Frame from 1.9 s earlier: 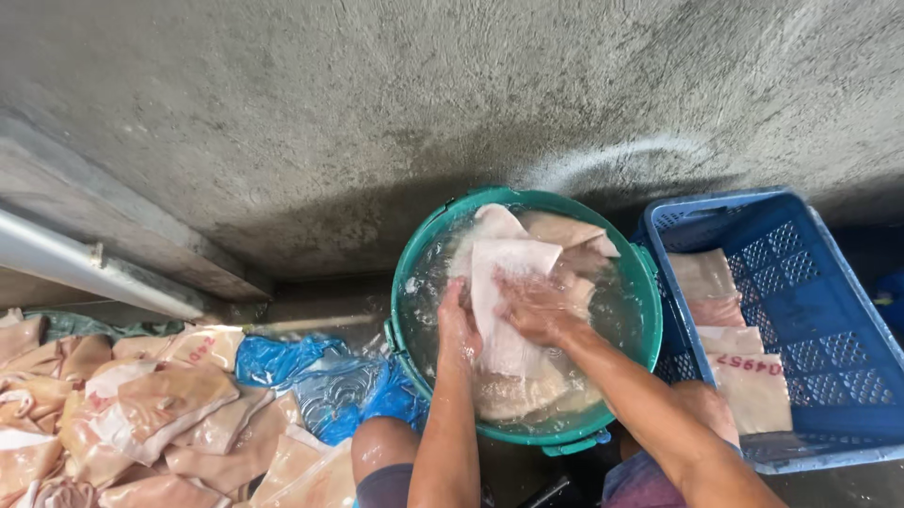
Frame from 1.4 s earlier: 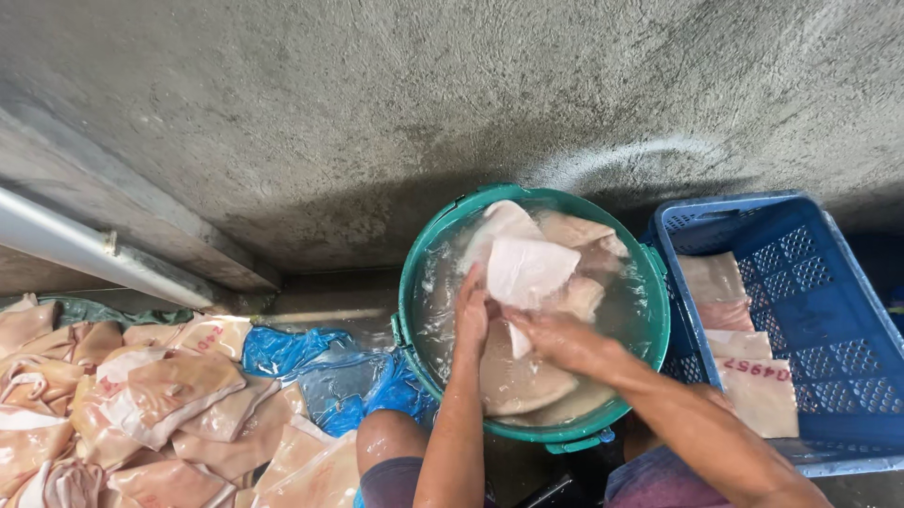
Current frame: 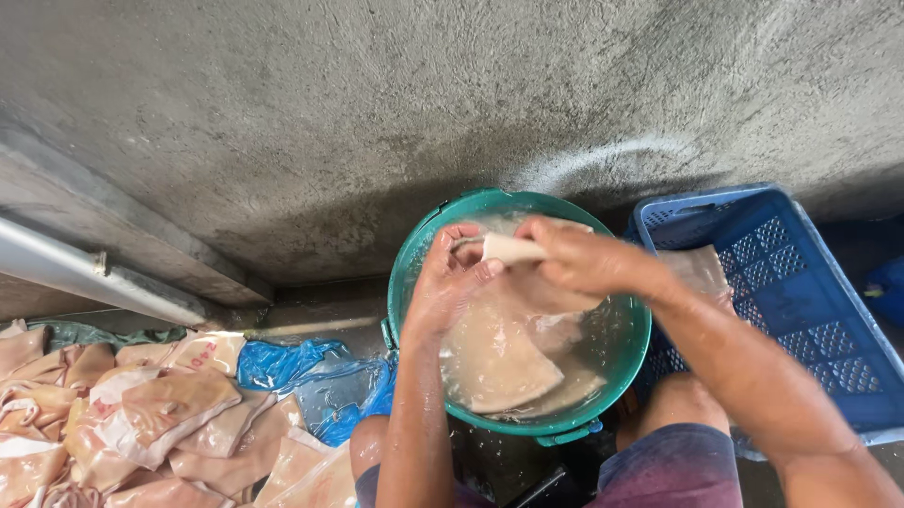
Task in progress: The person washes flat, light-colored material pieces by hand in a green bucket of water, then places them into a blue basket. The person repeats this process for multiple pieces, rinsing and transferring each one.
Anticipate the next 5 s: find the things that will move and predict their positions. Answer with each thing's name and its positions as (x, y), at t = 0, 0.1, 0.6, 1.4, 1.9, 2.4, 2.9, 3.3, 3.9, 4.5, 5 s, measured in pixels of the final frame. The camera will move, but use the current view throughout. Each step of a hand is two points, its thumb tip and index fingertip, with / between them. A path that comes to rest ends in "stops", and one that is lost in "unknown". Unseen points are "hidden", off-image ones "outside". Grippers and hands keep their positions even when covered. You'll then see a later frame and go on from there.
pale skin sheet with red stamp: (540, 279) (547, 285) (527, 347) (659, 269) (693, 269) (784, 259) (800, 266) (716, 278) (695, 268) (703, 280) (703, 280)
left hand: (496, 268)/(477, 234) (501, 282)/(478, 234) (488, 318)/(487, 307) (599, 297)/(605, 277) (627, 293)/(628, 271) (693, 279)/(694, 258) (734, 277)/(733, 267) (679, 284)/(669, 271) (680, 283)/(675, 232) (750, 247)/(754, 175) (649, 241)/(637, 191)
right hand: (538, 263)/(522, 244) (555, 253)/(531, 233) (534, 309)/(532, 285) (699, 226)/(706, 198) (771, 262)/(769, 239) (873, 267)/(895, 237) (880, 269)/(885, 252) (782, 268)/(779, 253) (719, 279)/(735, 259) (759, 231)/(804, 203) (652, 227)/(677, 188)

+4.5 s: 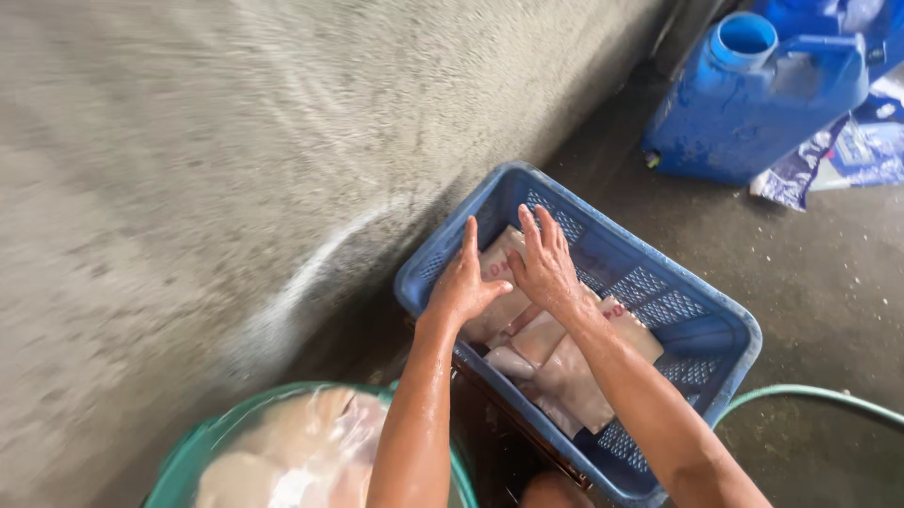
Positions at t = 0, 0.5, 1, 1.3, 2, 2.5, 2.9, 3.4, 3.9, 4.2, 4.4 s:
pale skin sheet with red stamp: outside outside outside outside outside outside outside outside outside outside (340, 490)
left hand: (509, 289)/(464, 214) (348, 492)/(300, 432) outside outside outside outside outside outside outside outside outside
right hand: (511, 257)/(526, 211) (341, 468)/(337, 402) outside/(308, 496) outside/(332, 499) outside/(335, 486) outside (354, 471)/(349, 438) outside/(302, 476) (384, 421)/(388, 391) outside/(304, 471) outside

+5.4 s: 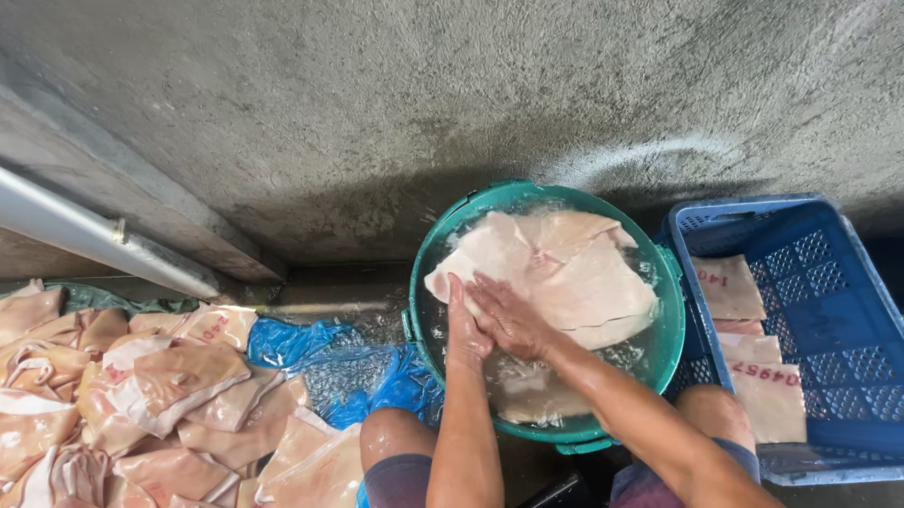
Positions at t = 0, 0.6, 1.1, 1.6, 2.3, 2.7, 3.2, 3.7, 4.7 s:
pale skin sheet with red stamp: (540, 282) (523, 294) (535, 283) (520, 283) (523, 284) (532, 283) (534, 297) (524, 302) (543, 293)
left hand: (452, 278)/(491, 275) (398, 306)/(436, 265) (522, 305)/(515, 301) (485, 278)/(504, 270) (469, 286)/(487, 279) (501, 292)/(482, 299) (500, 303)/(498, 304) (483, 298)/(481, 295) (540, 318)/(502, 264)
right hand: (484, 299)/(479, 275) (542, 281)/(549, 264) (548, 269)/(551, 247) (500, 286)/(495, 267) (512, 289)/(527, 261) (549, 296)/(543, 291) (569, 248)/(577, 218) (528, 328)/(526, 290) (566, 301)/(564, 274)

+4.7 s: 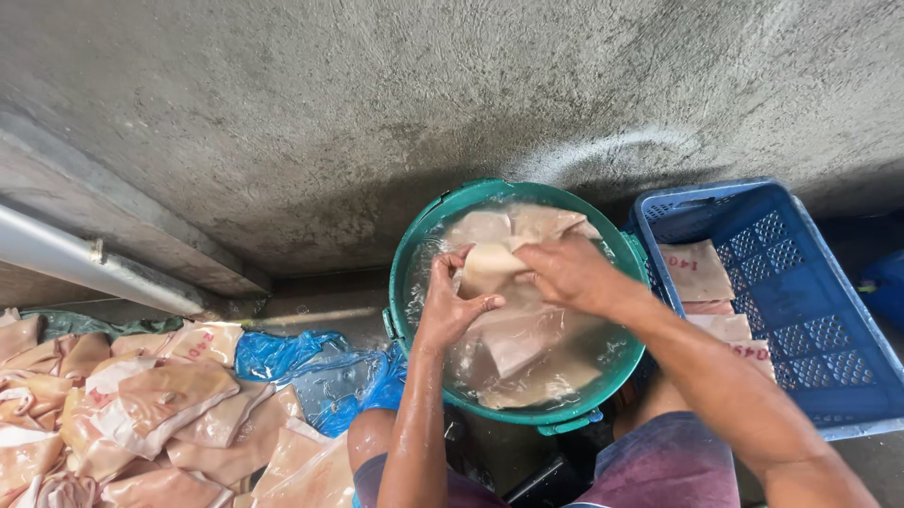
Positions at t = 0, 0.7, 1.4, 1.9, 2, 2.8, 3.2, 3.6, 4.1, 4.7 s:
pale skin sheet with red stamp: (504, 279) (556, 245) (624, 251) (801, 246) (821, 250) (744, 311) (710, 319) (718, 326) stops
left hand: (505, 303)/(467, 257) (527, 298)/(515, 272) (557, 282)/(554, 254) (693, 275)/(692, 253) (710, 278)/(710, 255) (688, 313)/(678, 299) (670, 318)/(665, 283) (743, 309)/(735, 251) (677, 234)/(667, 180) (472, 299)/(458, 262)
right hand: (526, 284)/(522, 260) (565, 228)/(573, 197) (662, 231)/(669, 201) (874, 239)/outside (893, 246)/outside (795, 302)/(805, 310) (754, 322)/(767, 306) (786, 303)/(807, 285) (691, 238)/(705, 207) (487, 269)/(509, 222)

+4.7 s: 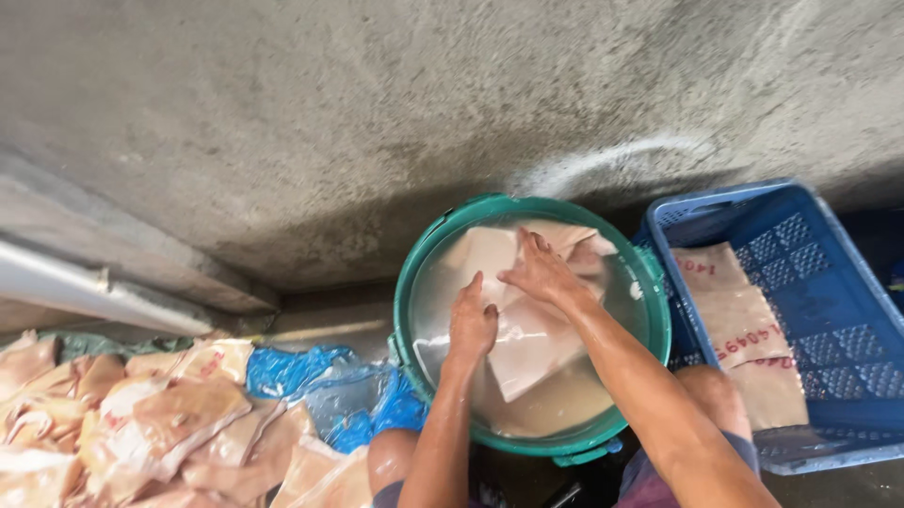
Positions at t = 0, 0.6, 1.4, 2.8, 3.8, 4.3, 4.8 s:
pale skin sheet with red stamp: (525, 332) (505, 310) (525, 323) (515, 320) (496, 315) (495, 304) (484, 301)
left hand: (491, 309)/(476, 273) (494, 307)/(438, 286) (483, 315)/(481, 317) (497, 336)/(501, 334) (476, 300)/(471, 300) (462, 296)/(476, 296) (444, 288)/(452, 282)
right hand: (505, 279)/(527, 231) (504, 276)/(502, 261) (504, 333)/(535, 285) (494, 307)/(487, 283) (519, 284)/(518, 270) (486, 329)/(470, 299) (500, 304)/(505, 280)

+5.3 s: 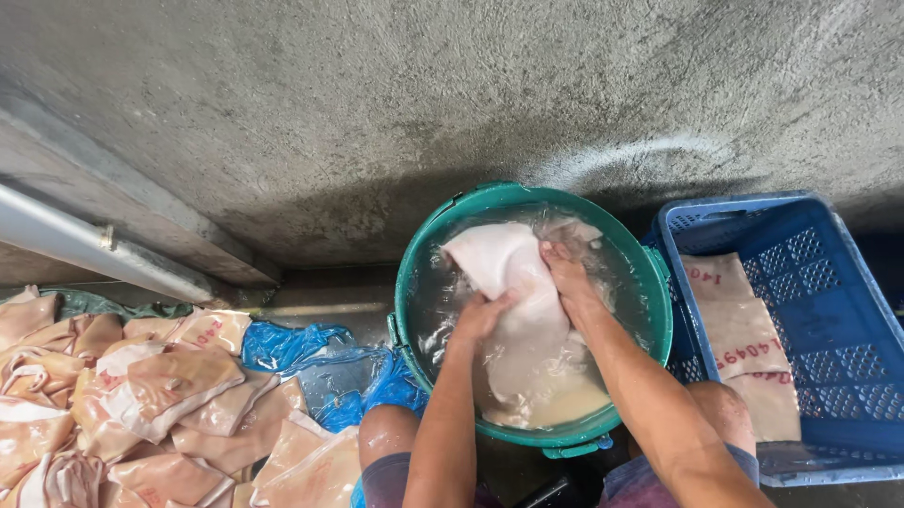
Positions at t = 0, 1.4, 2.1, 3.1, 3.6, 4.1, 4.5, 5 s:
pale skin sheet with red stamp: (514, 296) (505, 269) (505, 270) (542, 259) (537, 295) (575, 290) (605, 280) (576, 293)
left hand: (515, 294)/(504, 290) (479, 277)/(493, 280) (446, 275)/(479, 272) (497, 311)/(493, 299) (539, 240)/(531, 228) (555, 296)/(535, 243) (562, 304)/(557, 290) (530, 311)/(499, 301)
right hand: (546, 242)/(541, 241) (491, 294)/(506, 261) (543, 303)/(518, 274) (513, 319)/(513, 267) (567, 266)/(569, 238) (598, 262)/(588, 240) (670, 231)/(651, 201) (648, 251)/(666, 237)

